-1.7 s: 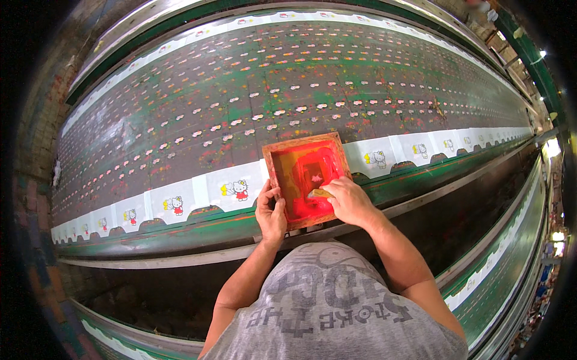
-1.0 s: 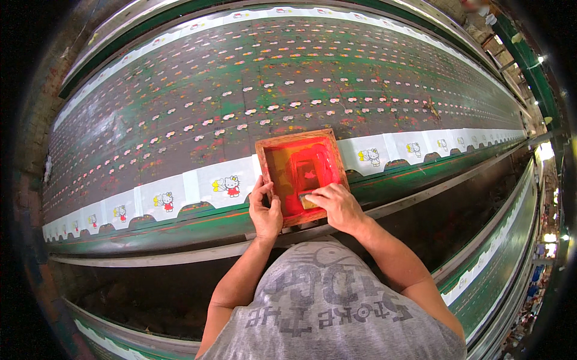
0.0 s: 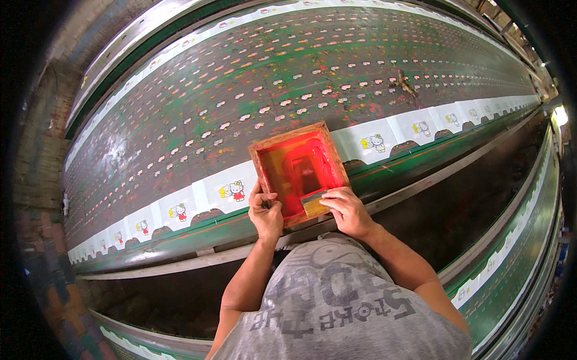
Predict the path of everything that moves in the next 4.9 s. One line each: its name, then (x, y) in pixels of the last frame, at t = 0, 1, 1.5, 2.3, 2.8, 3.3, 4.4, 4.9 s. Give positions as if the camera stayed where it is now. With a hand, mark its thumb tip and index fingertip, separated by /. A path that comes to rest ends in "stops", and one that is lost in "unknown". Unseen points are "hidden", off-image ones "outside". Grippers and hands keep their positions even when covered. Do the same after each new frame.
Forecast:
wooden screen-printing frame with red ink: (299, 175) (303, 173) (308, 171) (307, 172) (345, 158) (372, 149) stops
small wooden squeegee: (316, 205) (317, 201) (311, 158) (322, 203) (364, 189) (385, 178) (385, 164) (375, 135)
left hand: (276, 202)/(274, 197) (279, 200)/(274, 200) (284, 198)/(283, 198) (284, 197)/(284, 194) (321, 187)/(324, 183) (343, 178)/(342, 174) (348, 177)/(348, 177) (349, 177)/(350, 176)
right hand: (332, 208)/(322, 201) (326, 203)/(314, 198) (324, 161)/(308, 155) (328, 217)/(322, 200) (389, 184)/(388, 173) (416, 175)/(414, 165) (393, 164)/(383, 159) (386, 137)/(372, 131)

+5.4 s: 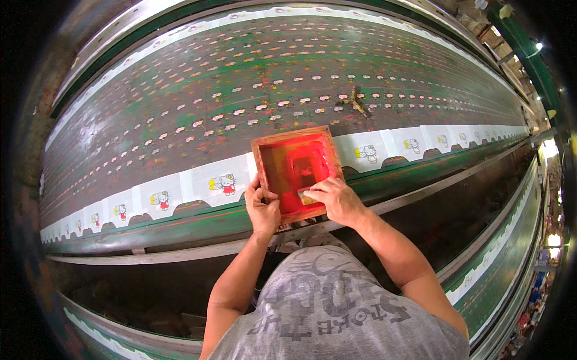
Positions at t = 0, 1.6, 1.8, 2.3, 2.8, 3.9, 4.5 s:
wooden screen-printing frame with red ink: (298, 175) (363, 160) (357, 160) (360, 160) (361, 161) (403, 151) (399, 152)
small wooden squeegee: (311, 195) (380, 183) (378, 183) (368, 146) (374, 182) (412, 177) (425, 175)
left hand: (274, 201)/(274, 199) (333, 186)/(332, 186) (335, 185)/(334, 185) (337, 185)/(337, 185) (339, 183)/(341, 181) (385, 170)/(388, 168) (384, 171)/(385, 170)
right hand: (324, 198)/(307, 192) (389, 186)/(386, 180) (385, 185)/(377, 180) (377, 149)/(367, 142) (384, 184)/(372, 178) (430, 174)/(428, 165) (430, 182)/(430, 172)

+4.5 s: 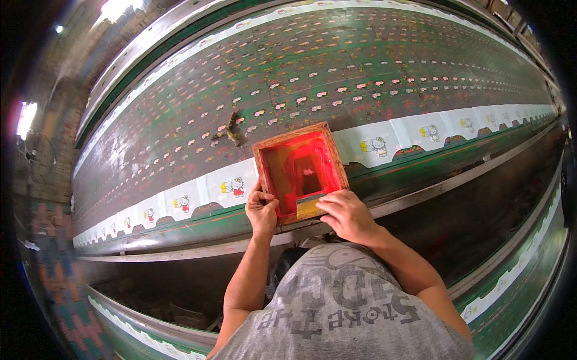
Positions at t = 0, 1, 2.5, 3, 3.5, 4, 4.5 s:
wooden screen-printing frame with red ink: (300, 174) (302, 174) (375, 153) (367, 154) (370, 154) stops
small wooden squeegee: (311, 208) (310, 182) (386, 185) (389, 184) (385, 165) (381, 157) (389, 184)
left hand: (275, 200)/(272, 200) (282, 199)/(281, 200) (342, 182)/(342, 181) (342, 182)/(341, 182) (346, 180)/(347, 178) stops
right hand: (325, 216)/(320, 203) (322, 186)/(306, 179) (423, 181)/(422, 170) (397, 194)/(392, 183) (393, 166)/(383, 159) (391, 158)/(376, 154) (396, 191)/(386, 182)

